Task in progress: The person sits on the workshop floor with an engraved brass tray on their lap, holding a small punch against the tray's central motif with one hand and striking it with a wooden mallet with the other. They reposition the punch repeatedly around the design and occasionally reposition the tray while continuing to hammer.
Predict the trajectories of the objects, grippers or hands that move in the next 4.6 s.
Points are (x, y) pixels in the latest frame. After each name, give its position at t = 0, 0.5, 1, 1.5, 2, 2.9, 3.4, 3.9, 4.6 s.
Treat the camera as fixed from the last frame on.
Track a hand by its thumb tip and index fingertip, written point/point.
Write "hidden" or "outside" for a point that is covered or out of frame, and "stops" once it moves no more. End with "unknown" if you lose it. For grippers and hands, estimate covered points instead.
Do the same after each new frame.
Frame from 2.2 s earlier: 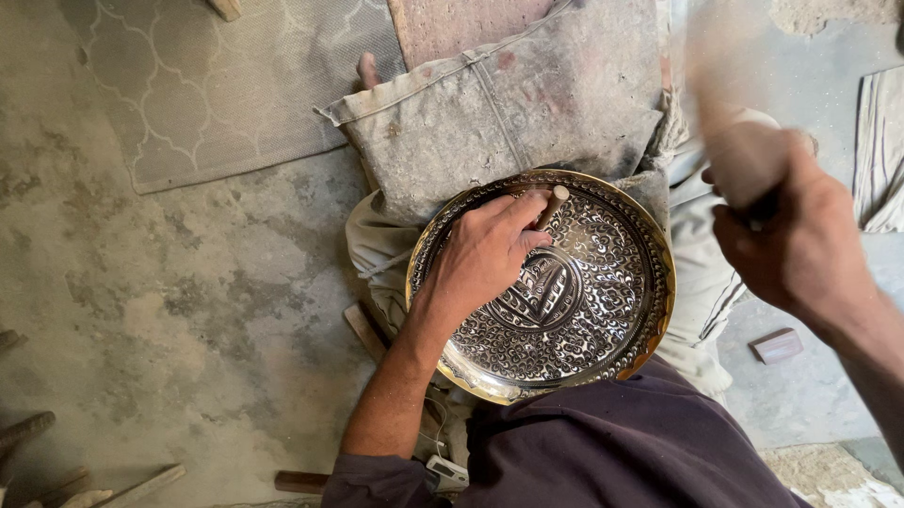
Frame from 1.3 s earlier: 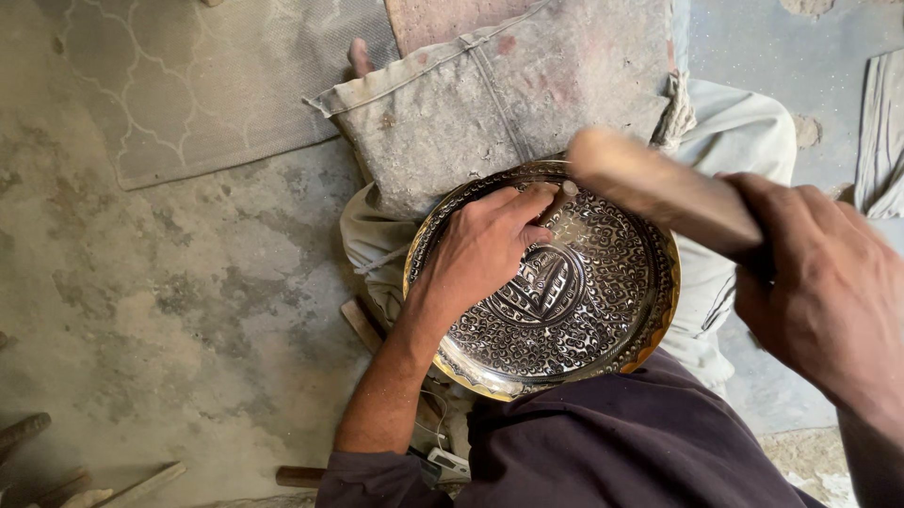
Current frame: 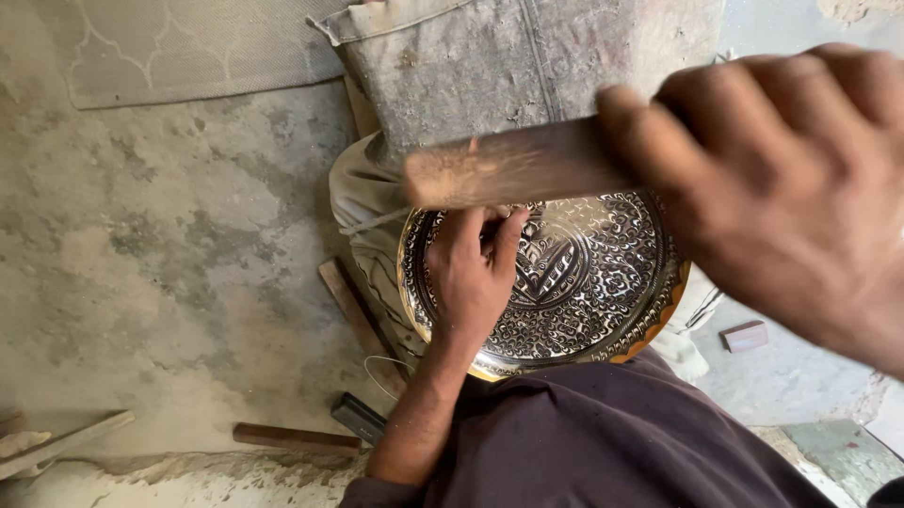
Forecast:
wooden mallet stick: (621, 152) (733, 235) (693, 172) (622, 202) (843, 218) (866, 212) (849, 212) (835, 226) outside
small metal punch: (500, 212) (592, 209) (536, 190) (576, 202) (618, 214) (654, 221) (650, 223) (633, 218) (627, 214)
engraved brass tray: (542, 260) (542, 255) (540, 259) (540, 259) (556, 267) (548, 280) stops
left hand: (525, 216)/(504, 212) (547, 200)/(585, 196) (534, 206)/(534, 178) (516, 224)/(487, 198) (624, 235)/(632, 195) (648, 251)/(666, 216) (653, 252)/(654, 219) (638, 244)/(629, 221) (628, 247)/(632, 208)
right hand: (684, 168)/(631, 101) (748, 248)/(769, 210) (739, 193)/(741, 137) (682, 205)/(615, 148) (799, 272)/(844, 235) (810, 260)/(849, 210) (795, 253)/(839, 188) (826, 244)/(826, 188) (846, 234)/outside

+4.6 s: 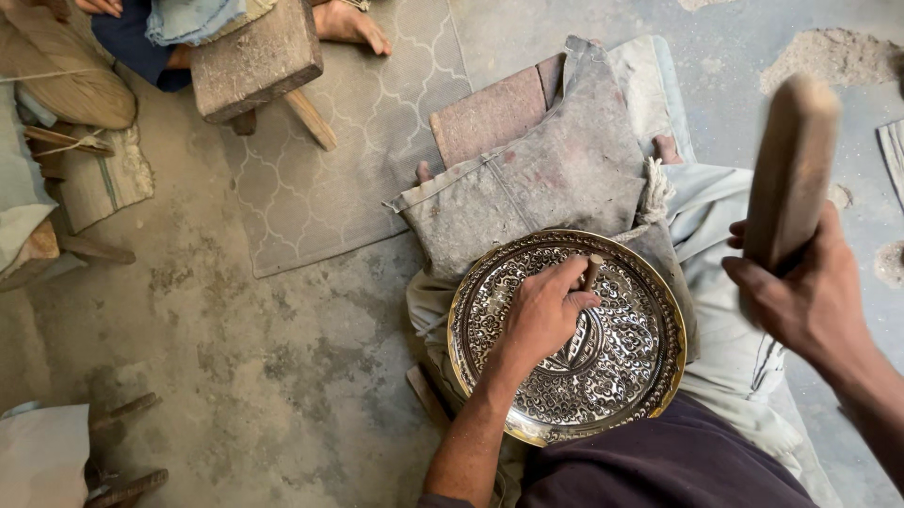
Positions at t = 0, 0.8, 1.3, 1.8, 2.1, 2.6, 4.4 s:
wooden mallet stick: (784, 205) (747, 253) (737, 273) (746, 251) (786, 205) (715, 295) (769, 234)
small metal punch: (590, 274) (590, 282) (587, 293) (598, 281) (541, 290) hidden hidden
left hand: (598, 296)/(593, 269) (597, 300)/(593, 274) (596, 304)/(596, 276) (601, 299)/(601, 276) (550, 301)/(544, 287) (458, 432)/(436, 417) (416, 397)/(403, 395)
right hand: (745, 256)/(779, 206) (756, 265)/(729, 223) (743, 271)/(706, 246) (753, 288)/(748, 232) (735, 262)/(762, 229) (669, 271)/(681, 258) (718, 255)/(752, 231)

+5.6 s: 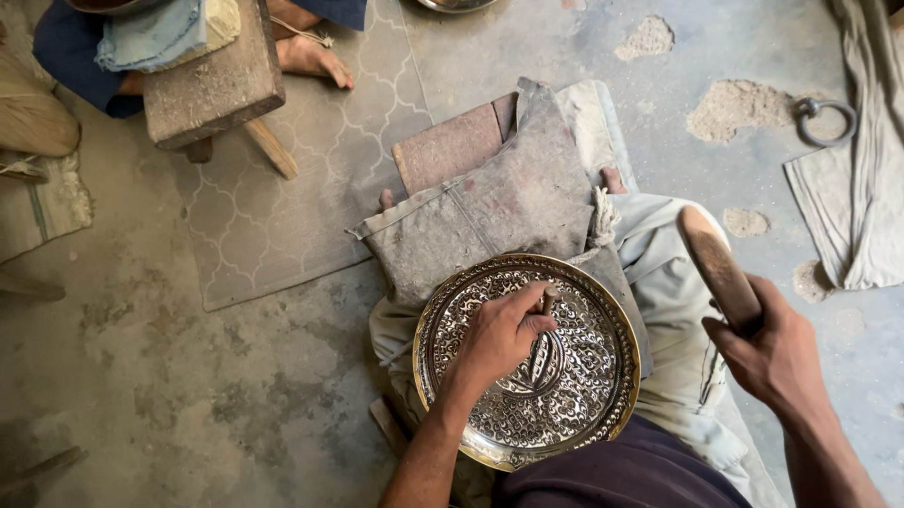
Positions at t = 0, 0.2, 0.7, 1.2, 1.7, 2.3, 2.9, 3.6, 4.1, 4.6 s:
wooden mallet stick: (730, 282) (715, 265) (685, 276) (684, 279) (688, 293) (684, 269) (693, 290) (668, 274) (681, 263) (673, 294)
small metal punch: (548, 302) (556, 303) (556, 299) (551, 300) (545, 312) (545, 304) (540, 312) (538, 314) (537, 321) (535, 325)
left hand: (552, 316)/(553, 285) (550, 315)/(562, 289) (555, 310)/(564, 295) (552, 309)/(557, 291) (544, 318)/(553, 297) (542, 315)/(548, 292) (545, 314)/(546, 306) (544, 322)/(541, 314) stops
right hand: (707, 322)/(735, 280) (686, 295)/(705, 263) (690, 295)/(681, 251) (687, 297)/(671, 254) (687, 291)/(661, 262) (692, 284)/(689, 245) (694, 294)/(660, 267) (678, 297)/(652, 265) (669, 306)/(683, 271) (684, 315)/(662, 268)

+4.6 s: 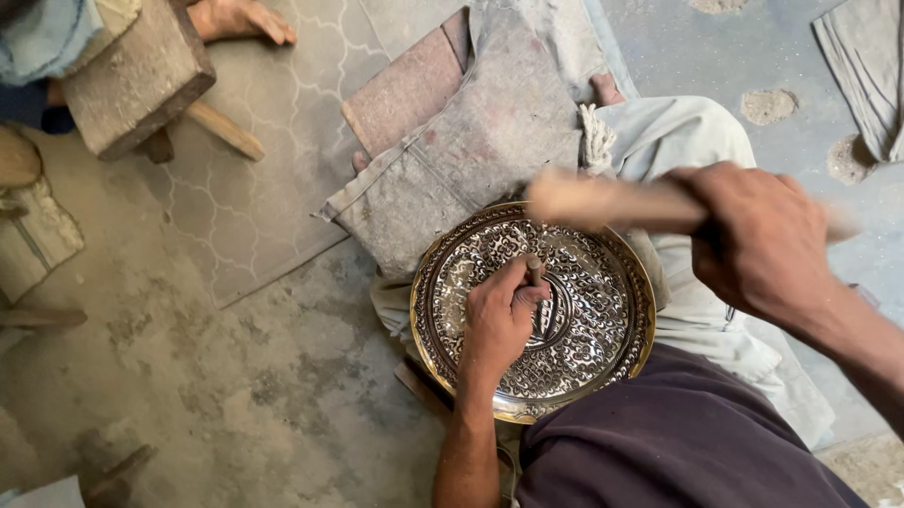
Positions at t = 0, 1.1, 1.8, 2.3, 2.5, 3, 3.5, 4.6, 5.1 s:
wooden mallet stick: (689, 209) (683, 216) (658, 187) (662, 177) (635, 221) (653, 226) (654, 209) (480, 205) (453, 195)
small metal punch: (535, 272) (534, 285) (533, 287) (533, 290) (530, 290) (527, 291) (490, 306) (444, 306) (429, 303)
left hand: (544, 278)/(541, 263) (537, 291)/(539, 274) (528, 298)/(530, 274) (528, 300)/(531, 278) (527, 297)/(529, 277) (523, 298)/(525, 275) (495, 307)/(492, 303) (456, 298)/(453, 300) (444, 295)/(443, 302)
right hand: (705, 232)/(674, 181) (699, 230)/(660, 196) (657, 223)/(650, 177) (645, 232)/(649, 185) (650, 228)/(617, 197) (659, 225)/(626, 212) (659, 241)/(655, 190) (452, 227)/(416, 221) (440, 210)/(407, 204)

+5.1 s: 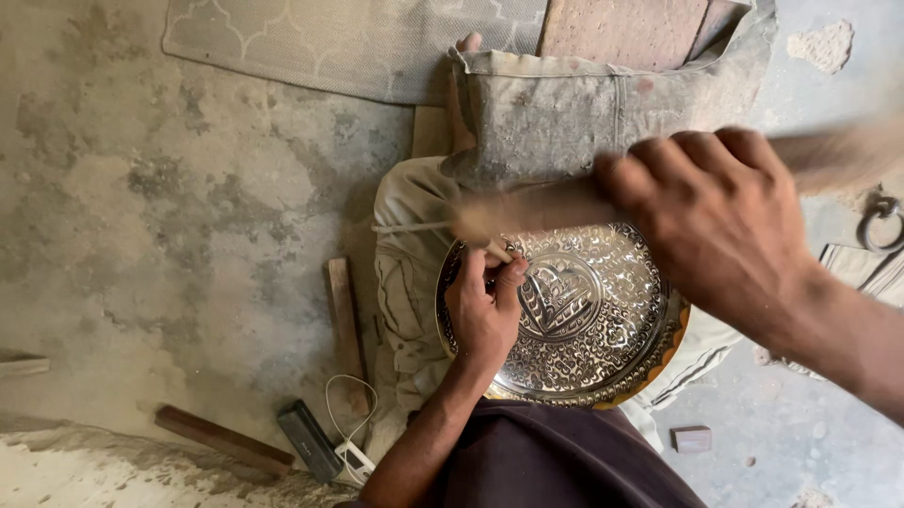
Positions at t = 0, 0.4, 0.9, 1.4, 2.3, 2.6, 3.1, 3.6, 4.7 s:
wooden mallet stick: (678, 186) (658, 169) (656, 169) (650, 168) (634, 165) (625, 160) (621, 173) (656, 181) (653, 180)
right hand: (641, 187)/(615, 154) (637, 172)/(605, 140) (621, 170)/(602, 150) (630, 168)/(593, 148) (650, 184)/(612, 117) (641, 186)/(628, 116) (636, 187)/(604, 132) (649, 182)/(616, 153) (664, 195)/(644, 147)

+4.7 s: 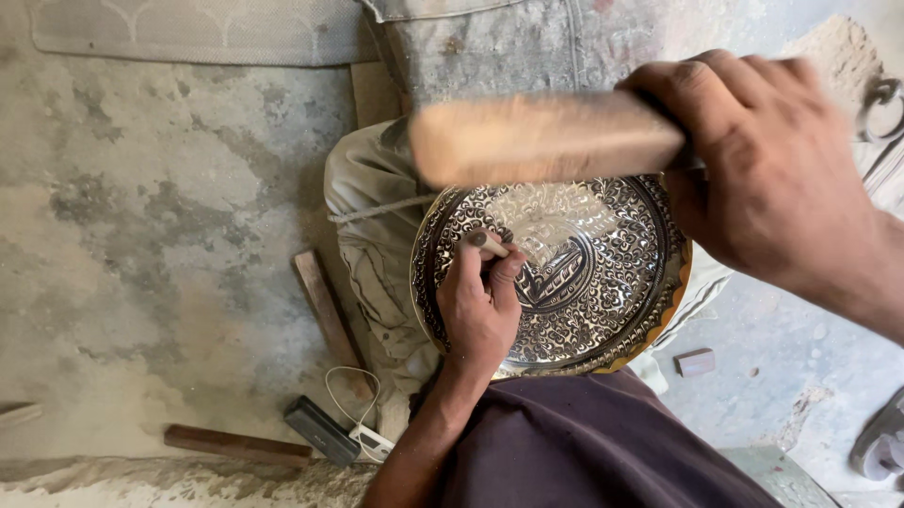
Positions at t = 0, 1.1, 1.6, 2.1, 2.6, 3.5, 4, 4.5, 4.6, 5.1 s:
wooden mallet stick: (650, 133) (653, 156) (639, 150) (642, 151) (652, 160) (717, 166) (701, 180) (677, 182) (715, 180) (719, 193)
small metal punch: (490, 244) (495, 251) (497, 254) (497, 255) (502, 256) (516, 265) (512, 266) (514, 264) (518, 270) (527, 277)
left hand: (517, 249)/(504, 247) (526, 257)/(509, 254) (526, 257)/(510, 258) (525, 260)/(508, 260) (530, 259)/(512, 257) (535, 266)/(520, 261) (535, 269)/(521, 267) (537, 272)/(518, 258) (540, 272)/(521, 264) (546, 277)/(526, 261)
right hand: (665, 150)/(635, 91) (649, 152)/(623, 115) (650, 184)/(629, 95) (637, 177)/(632, 96) (649, 187)/(629, 109) (673, 189)/(656, 150) (668, 196)/(646, 146) (684, 198)/(648, 139) (690, 184)/(661, 146) (699, 193)/(681, 158)

